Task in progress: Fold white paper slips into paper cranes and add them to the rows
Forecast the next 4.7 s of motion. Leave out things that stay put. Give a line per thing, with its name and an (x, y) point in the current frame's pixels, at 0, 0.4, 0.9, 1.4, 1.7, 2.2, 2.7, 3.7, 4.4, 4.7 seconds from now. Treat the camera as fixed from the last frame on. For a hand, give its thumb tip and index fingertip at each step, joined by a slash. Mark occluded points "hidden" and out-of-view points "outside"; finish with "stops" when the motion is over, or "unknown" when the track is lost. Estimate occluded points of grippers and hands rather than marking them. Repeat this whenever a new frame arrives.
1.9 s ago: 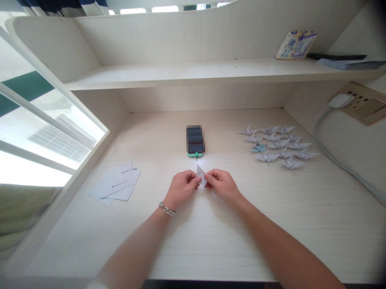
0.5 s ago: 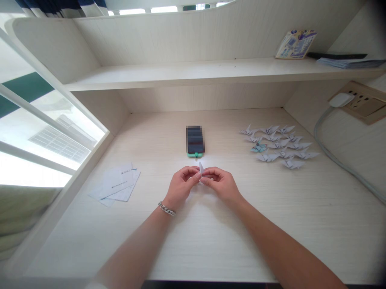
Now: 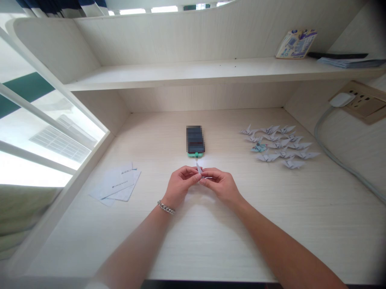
partly folded white paper crane: (200, 173) (199, 173) (200, 173) (201, 173) (201, 174) (202, 173) (202, 176) (202, 180) stops

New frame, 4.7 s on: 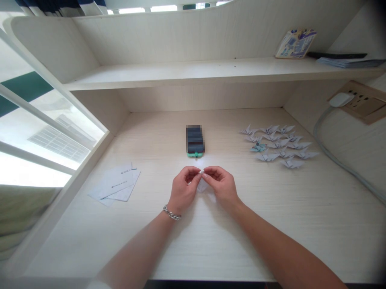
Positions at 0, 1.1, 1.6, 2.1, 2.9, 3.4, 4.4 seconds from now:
left hand: (201, 175)/(200, 172) (203, 179)/(197, 171) (200, 176)/(194, 168) (199, 176)/(193, 169) (198, 175)/(191, 167) (204, 180)/(201, 172) (201, 177)/(198, 170)
right hand: (205, 175)/(205, 171) (204, 175)/(203, 176) (200, 182)/(200, 175) (199, 182)/(200, 187) (200, 181)/(204, 189) (206, 174)/(206, 178) (207, 174)/(205, 167)

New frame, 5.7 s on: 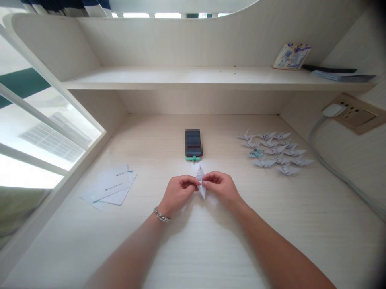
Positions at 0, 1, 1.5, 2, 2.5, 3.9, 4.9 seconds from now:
partly folded white paper crane: (201, 181) (197, 182) (199, 183) (196, 184) (189, 178) (200, 179) (200, 182)
left hand: (196, 187)/(200, 185) (198, 180)/(190, 172) (198, 181)/(193, 173) (193, 176)/(188, 170) (180, 168)/(176, 164) (199, 181)/(196, 174) (199, 184)/(198, 179)
right hand: (204, 183)/(203, 181) (201, 183)/(202, 175) (201, 182)/(202, 177) (198, 189)/(199, 179) (200, 185)/(200, 179) (205, 178)/(205, 173) (205, 182)/(202, 183)

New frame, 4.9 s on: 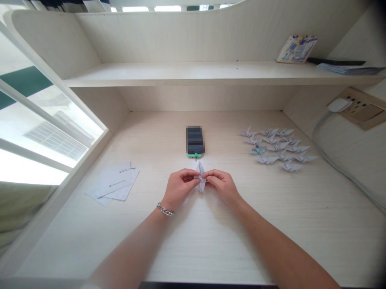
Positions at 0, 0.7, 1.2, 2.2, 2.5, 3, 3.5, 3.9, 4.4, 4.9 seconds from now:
partly folded white paper crane: (201, 178) (199, 181) (200, 181) (200, 178) (201, 175) (199, 172) (196, 175) (197, 176) (200, 171) (200, 170)
left hand: (201, 180)/(200, 176) (200, 178)/(195, 168) (201, 179)/(197, 171) (202, 179)/(199, 173) (203, 179)/(199, 172) (203, 179)/(199, 171) (199, 177)/(195, 171) (200, 175)/(199, 175) (206, 176)/(204, 171) (203, 174)/(201, 170)
right hand: (206, 178)/(204, 179) (202, 180)/(205, 177) (200, 182)/(202, 173) (203, 177)/(202, 179) (204, 174)/(204, 178) (205, 174)/(204, 176) (202, 179)/(203, 176) (205, 176)/(205, 174) (207, 167)/(207, 167) (209, 168)/(208, 168)

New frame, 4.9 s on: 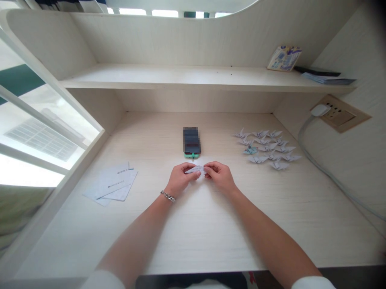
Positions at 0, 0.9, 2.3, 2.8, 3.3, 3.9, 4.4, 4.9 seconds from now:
partly folded white paper crane: (198, 170) (200, 175) (201, 176) stops
right hand: (206, 168)/(205, 168) (205, 173)/(203, 171) (205, 176)/(202, 172) stops

